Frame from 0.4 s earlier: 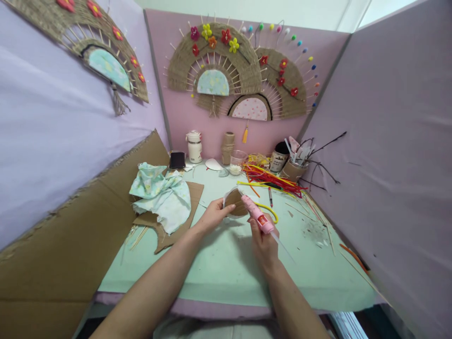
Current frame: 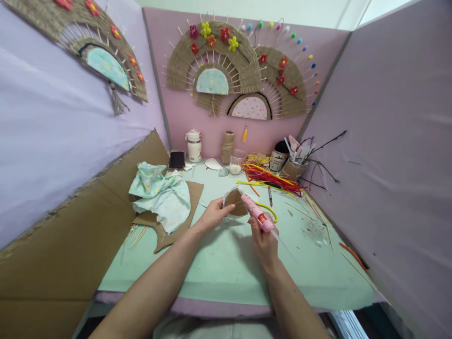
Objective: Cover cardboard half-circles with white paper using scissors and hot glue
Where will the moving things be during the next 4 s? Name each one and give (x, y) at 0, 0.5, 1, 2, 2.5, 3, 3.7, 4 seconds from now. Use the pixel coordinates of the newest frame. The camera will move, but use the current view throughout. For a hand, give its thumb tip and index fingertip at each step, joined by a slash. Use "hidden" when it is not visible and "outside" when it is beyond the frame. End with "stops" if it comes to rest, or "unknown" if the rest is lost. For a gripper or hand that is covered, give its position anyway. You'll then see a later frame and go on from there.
cardboard half-circle with white covering: (235, 202) (235, 203) (234, 201) (229, 197) (228, 195) (226, 193) (224, 191) (222, 190)
left hand: (238, 204)/(239, 201) (238, 204)/(239, 201) (237, 203)/(237, 199) (233, 198)/(233, 196) (231, 196)/(229, 194) (226, 194)/(227, 191) (224, 191)/(222, 186) (223, 191)/(221, 185)
right hand: (253, 217)/(251, 220) (253, 217)/(251, 220) (252, 217)/(251, 219) (250, 217)/(250, 219) (250, 217)/(249, 216) (250, 217)/(249, 214) (250, 217)/(248, 213) (249, 216)/(248, 210)

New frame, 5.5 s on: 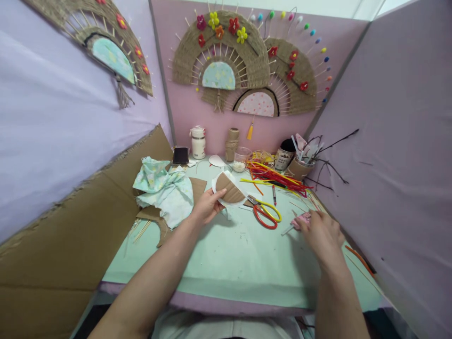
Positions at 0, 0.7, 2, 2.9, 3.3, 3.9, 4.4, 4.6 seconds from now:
cardboard half-circle with white covering: (229, 190) (242, 202) (237, 208) (239, 202) (236, 200) (239, 203) (244, 207) (245, 207)
left hand: (228, 189)/(227, 186) (241, 199)/(243, 197) (240, 206)/(239, 205) (241, 200)/(239, 197) (240, 197)/(237, 194) (244, 202)/(242, 198) (247, 207)/(245, 203) (248, 207)/(246, 204)
right hand: (295, 214)/(302, 209) (263, 211)/(241, 189) (234, 226)/(244, 188) (253, 195)/(245, 206) (245, 200)/(244, 208) (244, 201)/(244, 207) (247, 198)/(246, 204) (249, 197)/(248, 204)

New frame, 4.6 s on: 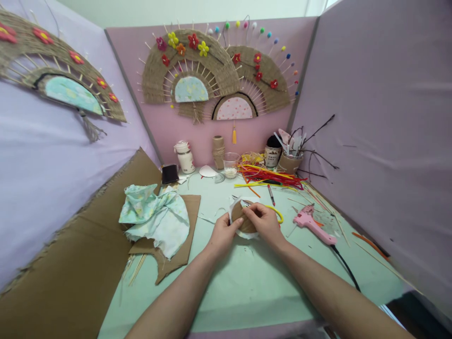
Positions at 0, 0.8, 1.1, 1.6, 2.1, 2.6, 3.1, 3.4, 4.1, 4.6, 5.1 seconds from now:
cardboard half-circle with white covering: (243, 218) (247, 222) (245, 218) (238, 222) (238, 219) (233, 216) stops
left hand: (246, 218)/(245, 213) (250, 224)/(250, 221) (246, 218)/(244, 213) (240, 214)/(236, 211) (235, 208)/(236, 209) (224, 203)/(227, 203) (233, 208)/(236, 206) (242, 217)/(239, 215) (234, 209)/(238, 208) (230, 209)/(231, 208) (228, 206)/(230, 205)
right hand: (245, 207)/(246, 213) (246, 207)/(248, 214) (253, 200)/(246, 207) (240, 216)/(241, 220) (242, 215)/(242, 219) (245, 211)/(247, 214) (244, 212)/(242, 211) (240, 216)/(241, 219) (246, 211)/(244, 211) (247, 210)/(247, 211) (249, 208)/(247, 208)

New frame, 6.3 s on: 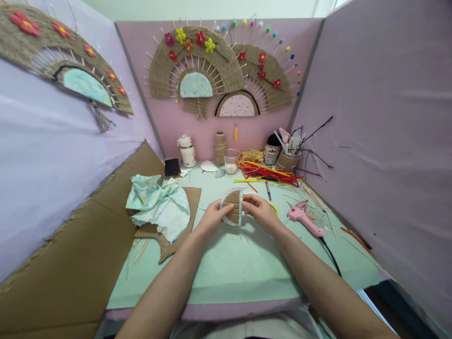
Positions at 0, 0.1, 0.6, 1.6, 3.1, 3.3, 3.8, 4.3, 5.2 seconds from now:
cardboard half-circle with white covering: (232, 207) (232, 207) (233, 217) (228, 210) (225, 212) (225, 211) (225, 210) (222, 205) (224, 205)
red and yellow scissors: (268, 207) (268, 207) (268, 207) (247, 198) (240, 210) (240, 210) (241, 207) stops
left hand: (235, 205)/(236, 203) (236, 205)/(237, 203) (234, 205)/(233, 205) (226, 198)/(225, 197) (222, 196)/(223, 198) (221, 196)/(223, 197) (221, 196)/(222, 195) (216, 191)/(216, 190) (223, 198)/(220, 192)
right hand: (241, 202)/(240, 200) (241, 203)/(241, 202) (241, 202)/(240, 204) (246, 201)/(249, 201) (235, 212)/(241, 214) (235, 213)/(242, 214) (235, 209)/(242, 211) (236, 207)/(241, 206) (248, 208)/(247, 206)

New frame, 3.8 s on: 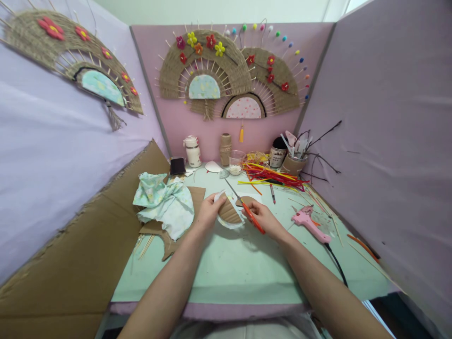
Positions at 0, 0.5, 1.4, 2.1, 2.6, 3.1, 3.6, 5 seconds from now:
cardboard half-circle with white covering: (229, 211) (226, 205) (228, 205) (239, 221) (239, 221) (239, 221) (240, 220) (243, 217)
left hand: (226, 197)/(227, 196) (222, 192)/(221, 190) (227, 198)/(224, 193) (243, 212)/(240, 204) (243, 212)/(241, 203) (243, 210)/(241, 203) (242, 212)/(242, 207) (242, 213)/(244, 205)
right hand: (240, 210)/(246, 213) (241, 208)/(245, 208) (252, 210)/(251, 207) (243, 209)/(240, 201) (244, 210)/(242, 203) (245, 210)/(243, 202) (254, 200)/(245, 201) (245, 208)/(245, 206)

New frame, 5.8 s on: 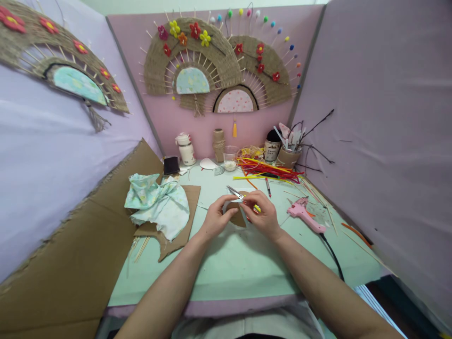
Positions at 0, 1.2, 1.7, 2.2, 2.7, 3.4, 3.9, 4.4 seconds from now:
cardboard half-circle with white covering: (237, 214) (226, 195) (221, 194) (221, 194) (222, 196) stops
left hand: (237, 208)/(237, 199) (236, 199)/(238, 200) (231, 196)/(234, 201) (232, 197)/(235, 203) (232, 200)/(234, 207) (233, 199)/(234, 204) (235, 200)/(236, 205) (231, 199)/(233, 202)
right hand: (243, 204)/(242, 201) (242, 198)/(245, 196) (239, 200)/(241, 206) (239, 201)/(241, 207) (240, 202)/(241, 208) (238, 203)/(241, 205) (238, 203)/(242, 208) (234, 209)/(238, 206)

